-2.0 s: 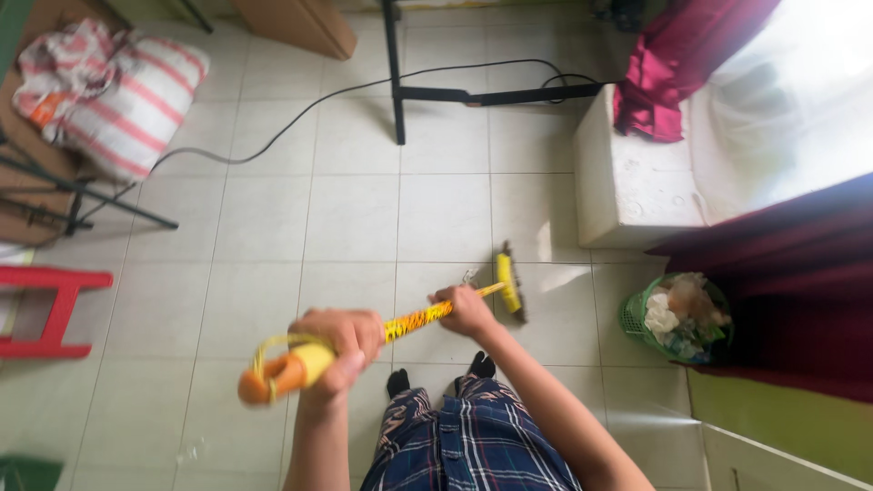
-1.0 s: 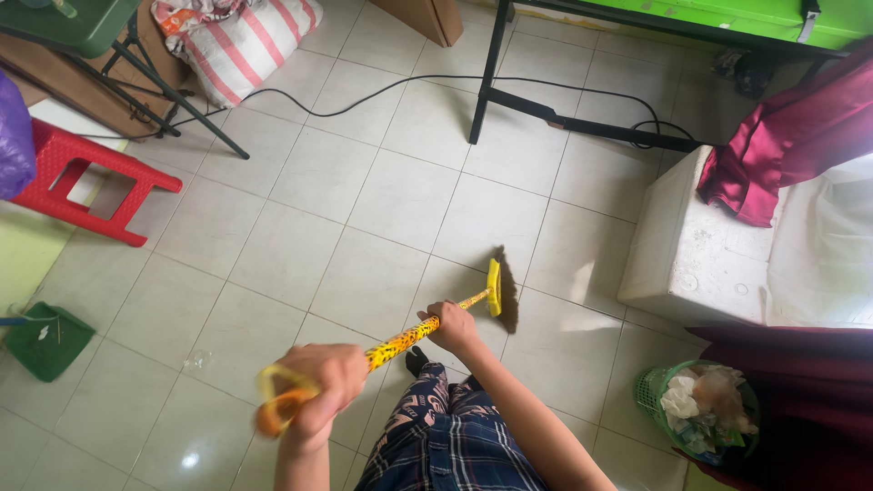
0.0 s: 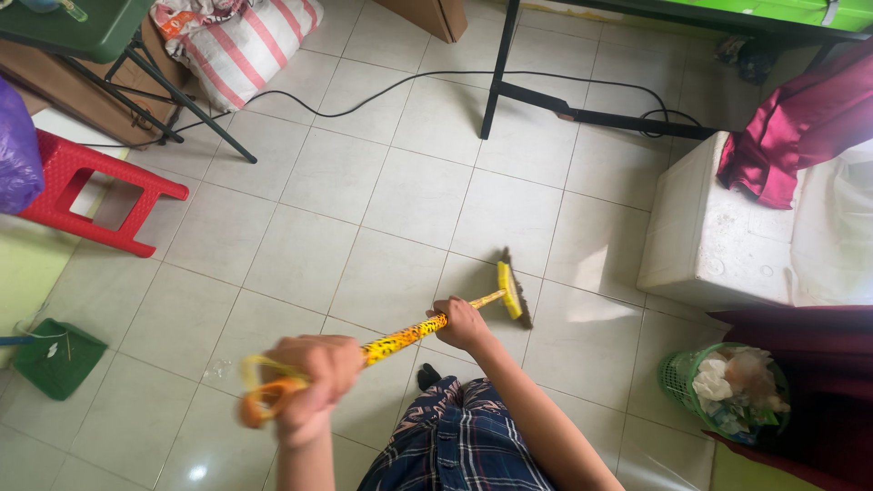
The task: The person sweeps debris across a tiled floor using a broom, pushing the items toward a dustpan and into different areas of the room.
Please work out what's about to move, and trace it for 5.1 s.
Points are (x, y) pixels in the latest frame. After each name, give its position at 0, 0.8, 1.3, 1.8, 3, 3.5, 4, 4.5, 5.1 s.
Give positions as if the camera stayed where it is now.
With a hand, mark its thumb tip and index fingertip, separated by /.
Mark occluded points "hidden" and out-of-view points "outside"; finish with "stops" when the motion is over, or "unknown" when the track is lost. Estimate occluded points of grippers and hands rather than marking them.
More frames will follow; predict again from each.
yellow broom with leopard-print handle: (426, 327) (423, 327) (510, 306) (571, 294) (538, 461) (569, 447) (588, 410) outside outside
left hand: (329, 390)/(317, 398) (360, 399)/(348, 393) (447, 345)/(440, 355) (629, 331)/(599, 346) outside outside outside outside outside
right hand: (432, 315)/(440, 318) (424, 309)/(431, 306) (511, 291)/(521, 294) (536, 294)/(545, 292) (499, 426)/(509, 416) (533, 402)/(537, 397) (548, 384)/(554, 373) (528, 469)/(532, 453) outside

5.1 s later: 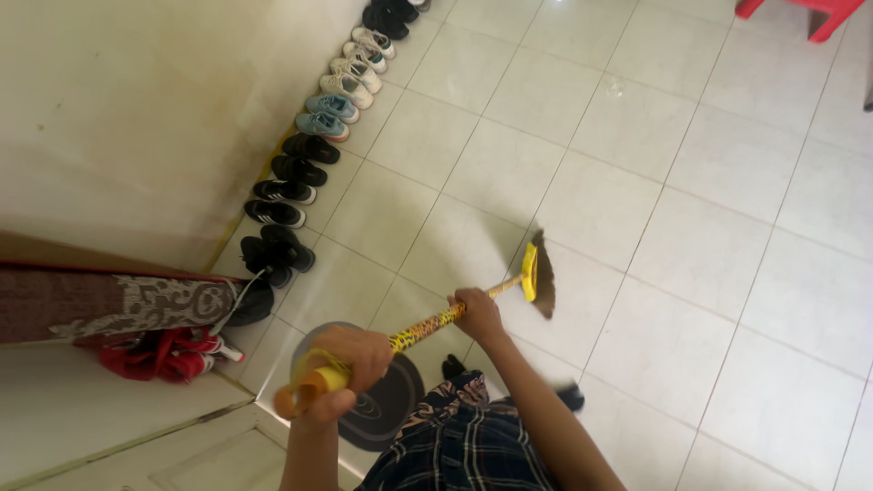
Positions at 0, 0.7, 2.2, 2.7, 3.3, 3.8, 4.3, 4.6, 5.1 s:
yellow broom with leopard-print handle: (442, 319) (434, 288) (346, 128) (288, 77) (335, 69) outside (362, 21) outside outside
crumpled white and red wrapper: (695, 356) (695, 356) (403, 89) (494, 205) stops
left hand: (347, 402)/(341, 389) (338, 283)/(340, 291) (223, 59)/(236, 83) outside/(145, 20) outside outside outside outside outside
right hand: (448, 298)/(461, 305) (461, 282)/(469, 294) (380, 156)/(388, 165) (342, 110)/(348, 123) (378, 108)/(380, 119) (365, 15)/(367, 29) (398, 76)/(399, 78) (391, 31)/(390, 43) (389, 30)/(382, 39)

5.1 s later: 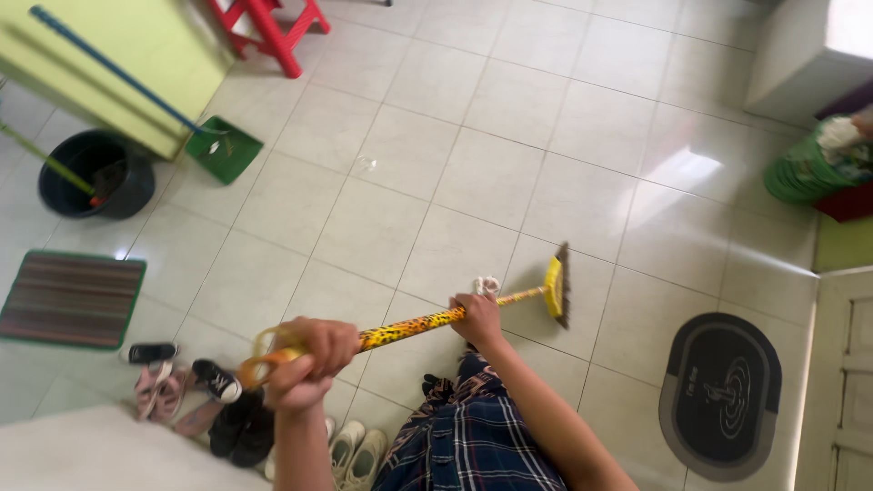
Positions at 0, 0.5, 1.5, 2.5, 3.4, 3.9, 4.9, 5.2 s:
yellow broom with leopard-print handle: (439, 319) (403, 290) (407, 233) (339, 198) (284, 218) (231, 195) (223, 186) (249, 186)
left hand: (310, 367)/(310, 372) (300, 310)/(291, 305) (314, 180)/(304, 188) (225, 113)/(229, 116) (156, 98)/(174, 117) outside/(55, 110) (12, 95)/(63, 99) (128, 62)/(136, 81)
right hand: (452, 302)/(462, 312) (418, 282)/(424, 291) (432, 256)/(436, 257) (380, 234)/(385, 244) (340, 252)/(335, 265) (307, 215)/(303, 228) (297, 206)/(295, 223) (315, 219)/(308, 234)

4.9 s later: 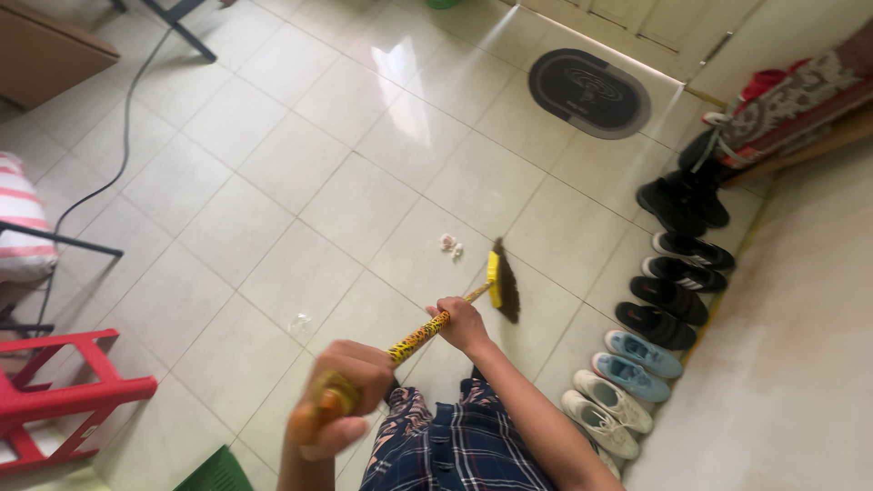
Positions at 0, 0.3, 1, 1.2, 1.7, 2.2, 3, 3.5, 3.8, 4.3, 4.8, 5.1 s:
yellow broom with leopard-print handle: (431, 327) (429, 311) (328, 291) (324, 273) (390, 266) (331, 213) (336, 220) (248, 222) (281, 242) (193, 253) (220, 268) (213, 286)
crumpled white and red wrapper: (452, 247) (452, 247) (452, 247) (452, 247) (452, 247) (420, 205) (373, 232) stops
left hand: (359, 428)/(342, 408) (303, 331)/(310, 351) (204, 329)/(209, 337) (147, 286)/(188, 300) (300, 246)/(298, 269) (235, 200)/(233, 223) (237, 206)/(241, 233) (75, 238)/(106, 268) (129, 238)/(159, 264) (17, 276)/(35, 287) (6, 268)/(50, 288) (15, 298)/(52, 307)
right hand: (428, 309)/(445, 318) (446, 295)/(458, 309) (358, 276)/(371, 285) (363, 258)/(372, 270) (418, 269)/(426, 275) (349, 220)/(361, 227) (357, 233)/(369, 237) (279, 230)/(295, 239) (323, 243)/(336, 253) (245, 251)/(261, 258) (283, 264)/(292, 275) (274, 279)/(285, 290)

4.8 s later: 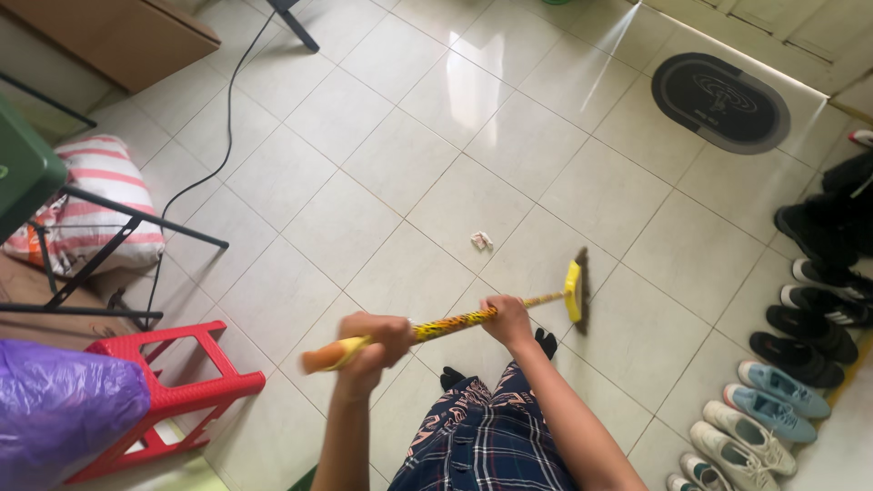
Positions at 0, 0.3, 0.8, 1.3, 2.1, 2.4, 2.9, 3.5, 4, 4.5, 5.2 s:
yellow broom with leopard-print handle: (469, 319) (458, 337) (455, 366) (540, 443) outside outside outside outside outside outside (319, 477)
left hand: (373, 351)/(375, 361) (395, 391)/(382, 383) (305, 437)/(322, 430) outside outside outside outside outside outside outside outside
right hand: (480, 300)/(489, 313) (466, 314)/(476, 327) (470, 335)/(476, 351) (531, 403)/(538, 414) (534, 444)/(544, 457) (490, 452)/(502, 464) (409, 451)/(417, 465) (377, 478)/outside (308, 467)/(320, 482) (336, 459)/(347, 468) (367, 403)/(380, 417)

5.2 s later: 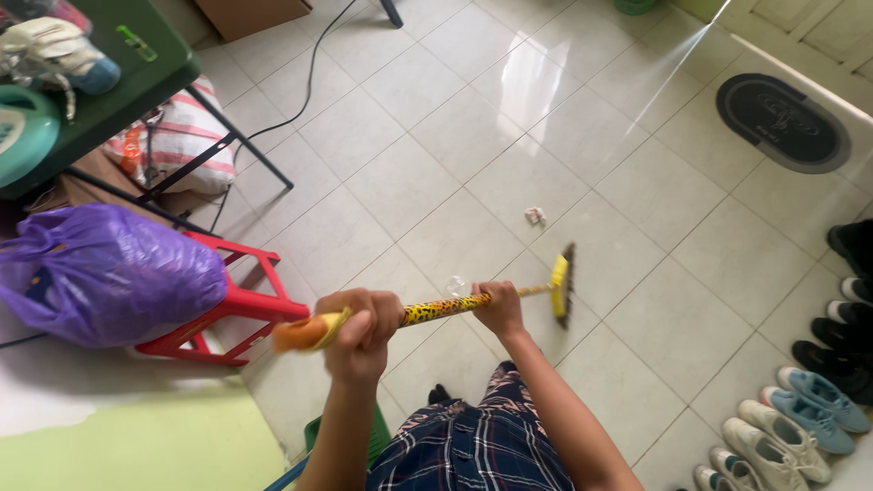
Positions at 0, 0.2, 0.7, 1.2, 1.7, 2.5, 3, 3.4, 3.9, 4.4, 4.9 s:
yellow broom with leopard-print handle: (461, 304) (511, 291) (543, 248) (603, 239) (584, 213) (565, 153) (541, 99) (612, 87) (643, 72) (702, 41) (698, 47)
crumpled white and red wrapper: (535, 217) (535, 217) (535, 217) (535, 217) (535, 217) (535, 217) (574, 60) (515, 194) stops
left hand: (365, 320)/(355, 338) (459, 279)/(452, 298) (570, 247)/(539, 258) (594, 204)/(576, 226) (635, 185)/(599, 196) (559, 90)/(536, 115) (585, 18)/(544, 53) (622, 2)/(597, 42) outside/(693, 8) outside outside
right hand: (473, 285)/(481, 301) (516, 285)/(527, 297) (519, 247)/(533, 258) (588, 255)/(594, 256) (550, 233)/(563, 237) (553, 183)/(563, 189) (511, 135)/(524, 143) (589, 122)/(601, 133) (593, 119)/(608, 123) (660, 85)/(667, 96) (643, 95)/(656, 101)

